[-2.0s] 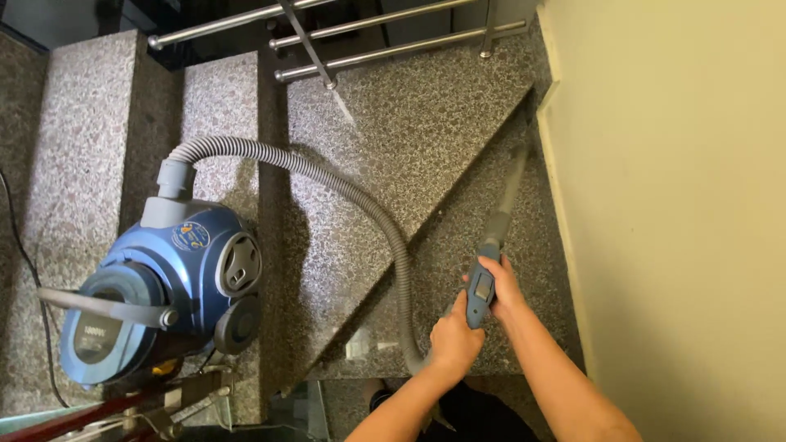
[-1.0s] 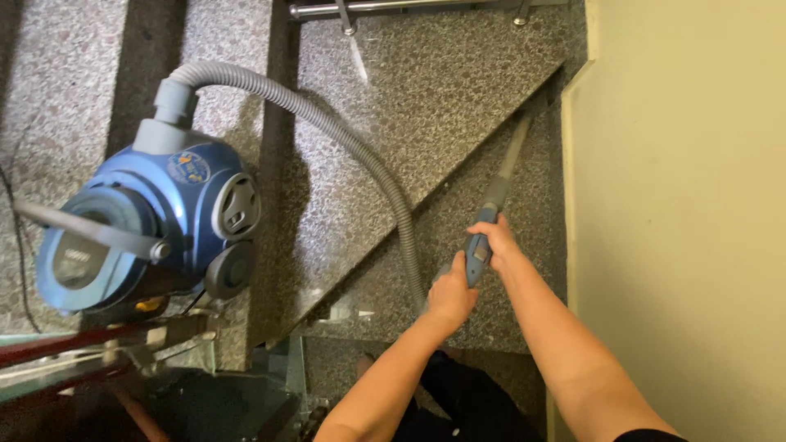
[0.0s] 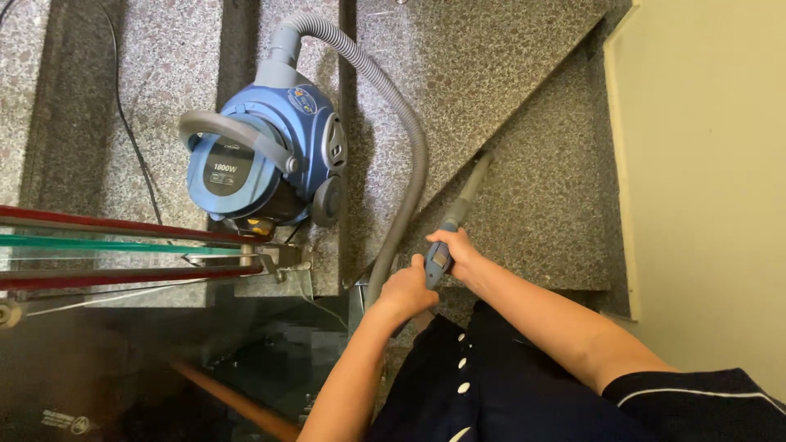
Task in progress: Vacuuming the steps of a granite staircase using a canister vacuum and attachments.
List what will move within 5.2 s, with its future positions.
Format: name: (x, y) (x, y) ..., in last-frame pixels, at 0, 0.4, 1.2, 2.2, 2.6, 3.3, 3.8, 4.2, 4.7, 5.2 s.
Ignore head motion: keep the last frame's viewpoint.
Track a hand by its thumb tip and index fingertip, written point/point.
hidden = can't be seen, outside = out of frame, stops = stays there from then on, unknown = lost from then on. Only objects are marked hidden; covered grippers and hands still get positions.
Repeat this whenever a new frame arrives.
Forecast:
grey vacuum wand with blue handle and hose: (450, 226) (481, 215) (568, 152) (482, 272) (471, 304) (451, 292) (368, 316) (311, 378) outside outside
left hand: (432, 299)/(418, 269) (464, 284)/(450, 257) (558, 211)/(540, 188) (417, 309)/(431, 276) (393, 314)/(418, 290) (379, 331)/(392, 298) (313, 413)/(311, 372) outside outside outside
right hand: (430, 235)/(441, 230) (461, 226)/(474, 217) (546, 160)/(556, 157) (459, 261)/(464, 266) (452, 282)/(452, 287) (430, 276)/(427, 279) (356, 314)/(357, 318) (304, 380)/(308, 380) outside outside

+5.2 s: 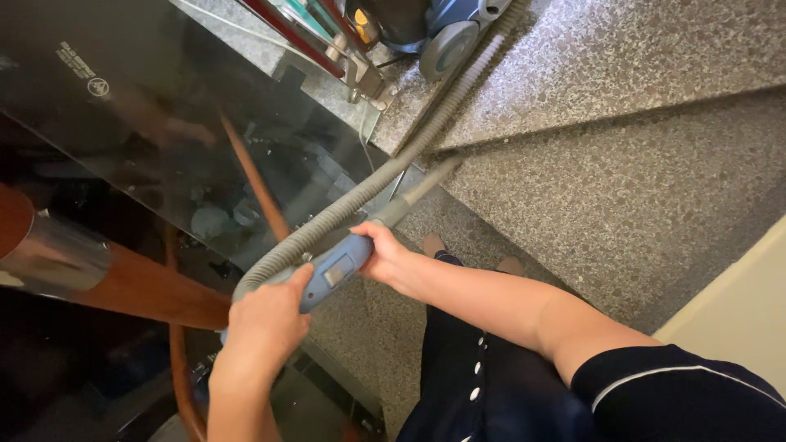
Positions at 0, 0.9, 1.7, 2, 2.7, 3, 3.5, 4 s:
grey vacuum wand with blue handle and hose: (375, 223) (463, 239) outside (738, 136) (577, 128) (573, 81) (583, 95) (599, 189)
left hand: (304, 318)/(308, 268) (365, 292)/(388, 250) (772, 327)/(743, 269) outside (629, 258)/(623, 269) (598, 177)/(601, 174) (628, 198)/(632, 210) (701, 341)/(695, 359)
right hand: (355, 228)/(349, 233) (446, 230)/(439, 234) outside/(777, 133) (737, 165)/(736, 164) (572, 142)/(577, 147) (572, 92)/(570, 111) (577, 108)/(583, 114) (601, 216)/(596, 195)

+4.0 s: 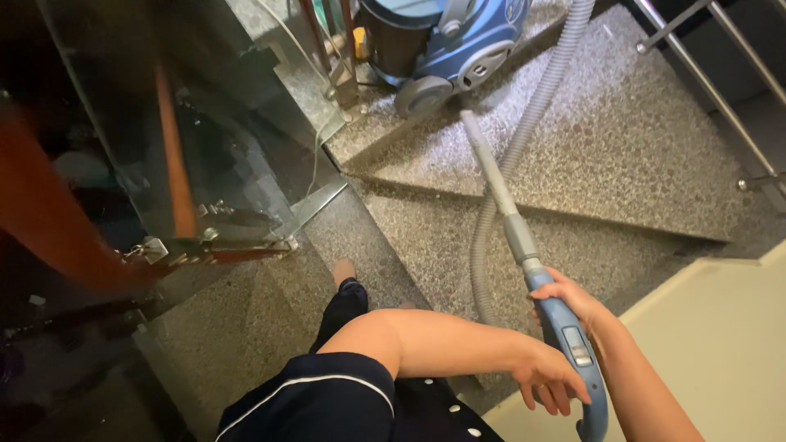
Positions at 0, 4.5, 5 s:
grey vacuum wand with blue handle and hose: (533, 269) (443, 207) (199, 136)
left hand: (589, 400)/(575, 406) (301, 237)/(330, 225) (131, 165)/(158, 153)
right hand: (535, 295)/(528, 271) (497, 187)/(475, 183) (219, 134)/(214, 140)

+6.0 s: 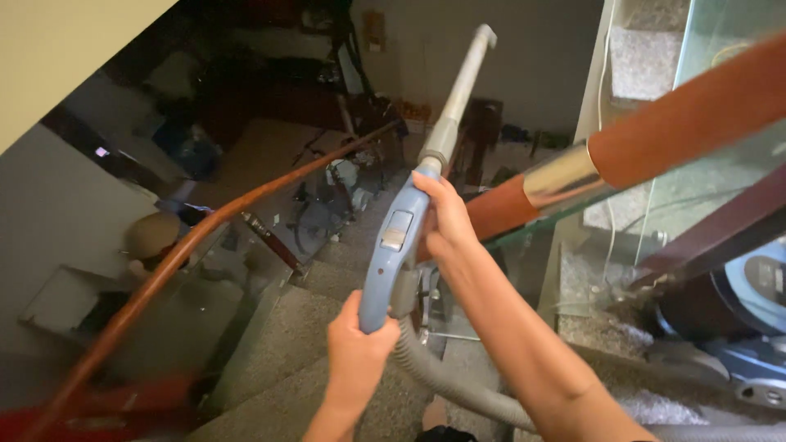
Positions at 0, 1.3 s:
grey vacuum wand with blue handle and hose: (429, 169) (467, 23)
left hand: (390, 320)/(384, 310) (332, 100)/(335, 91)
right hand: (417, 177)/(417, 175) (484, 39)/(462, 35)

